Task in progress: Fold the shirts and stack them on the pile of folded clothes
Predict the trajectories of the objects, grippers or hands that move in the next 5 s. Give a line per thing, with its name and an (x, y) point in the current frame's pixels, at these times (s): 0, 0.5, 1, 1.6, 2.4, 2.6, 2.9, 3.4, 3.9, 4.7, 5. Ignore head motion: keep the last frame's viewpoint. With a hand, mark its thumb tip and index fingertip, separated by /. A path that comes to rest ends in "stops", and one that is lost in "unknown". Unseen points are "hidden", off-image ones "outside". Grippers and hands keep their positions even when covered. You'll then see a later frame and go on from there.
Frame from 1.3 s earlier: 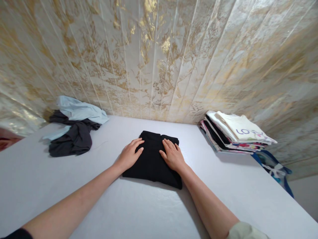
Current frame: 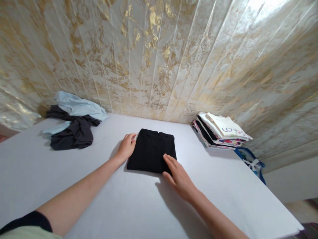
left hand: (135, 139)/(137, 137) (139, 141)/(140, 142) (141, 145)/(142, 145) (136, 143)/(136, 146) (139, 144)/(137, 146) stops
right hand: (166, 172)/(164, 156) (175, 151)/(173, 150) (175, 151)/(174, 154) (175, 150)/(175, 152) (168, 137)/(170, 140) (167, 138)/(170, 138) (169, 137)/(171, 139) (172, 137)/(171, 135) (174, 137)/(172, 136) (179, 138)/(176, 138) (172, 140)/(169, 141)

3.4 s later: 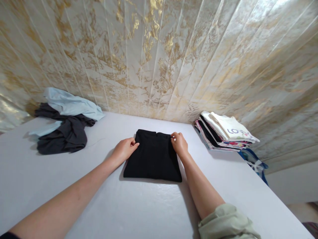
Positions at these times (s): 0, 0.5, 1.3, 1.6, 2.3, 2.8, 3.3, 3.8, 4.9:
left hand: (138, 144)/(134, 148) (138, 144)/(134, 148) (138, 144)/(134, 148) (138, 144)/(134, 148) (138, 144)/(134, 148) (139, 144)/(134, 148) (139, 143)/(134, 146) (147, 151)/(144, 140) (153, 162)/(150, 147)
right hand: (174, 138)/(172, 137) (175, 138)/(173, 138) (181, 140)/(178, 140) (173, 142)/(170, 142) (163, 145)/(159, 142) (164, 146)/(163, 146) (171, 144)/(168, 142) (176, 139)/(174, 141) (165, 180)/(167, 161)

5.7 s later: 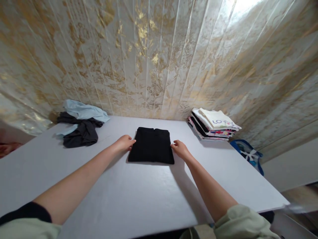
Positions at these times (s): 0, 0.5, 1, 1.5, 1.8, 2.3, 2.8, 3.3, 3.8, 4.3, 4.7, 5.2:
black folded shirt: (152, 145) (151, 145) (155, 144) (169, 145) (204, 127) (224, 107) (220, 109) (213, 113) (214, 116) (216, 116) (213, 115) (214, 113)
left hand: (137, 142)/(134, 142) (144, 137)/(139, 140) (154, 133)/(150, 134) (167, 135)/(166, 136) (158, 138)/(159, 139) (158, 140)/(160, 142) stops
right hand: (172, 145)/(173, 143) (165, 144)/(169, 145) (162, 136)/(160, 133) (170, 141)/(169, 138) (205, 122)/(201, 120) (226, 102)/(224, 98) (223, 104)/(222, 101) (218, 102)/(217, 105) (227, 116)/(230, 115) (233, 116)/(235, 117) (229, 118)/(225, 114) (233, 118)/(229, 115)

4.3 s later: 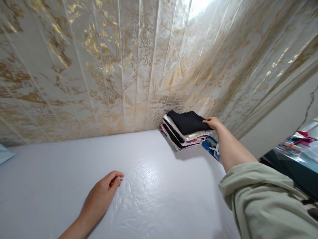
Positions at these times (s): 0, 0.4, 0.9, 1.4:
right hand: (203, 121)/(204, 121) (202, 125)/(197, 121) (205, 124)/(200, 121) (207, 131)/(204, 121)

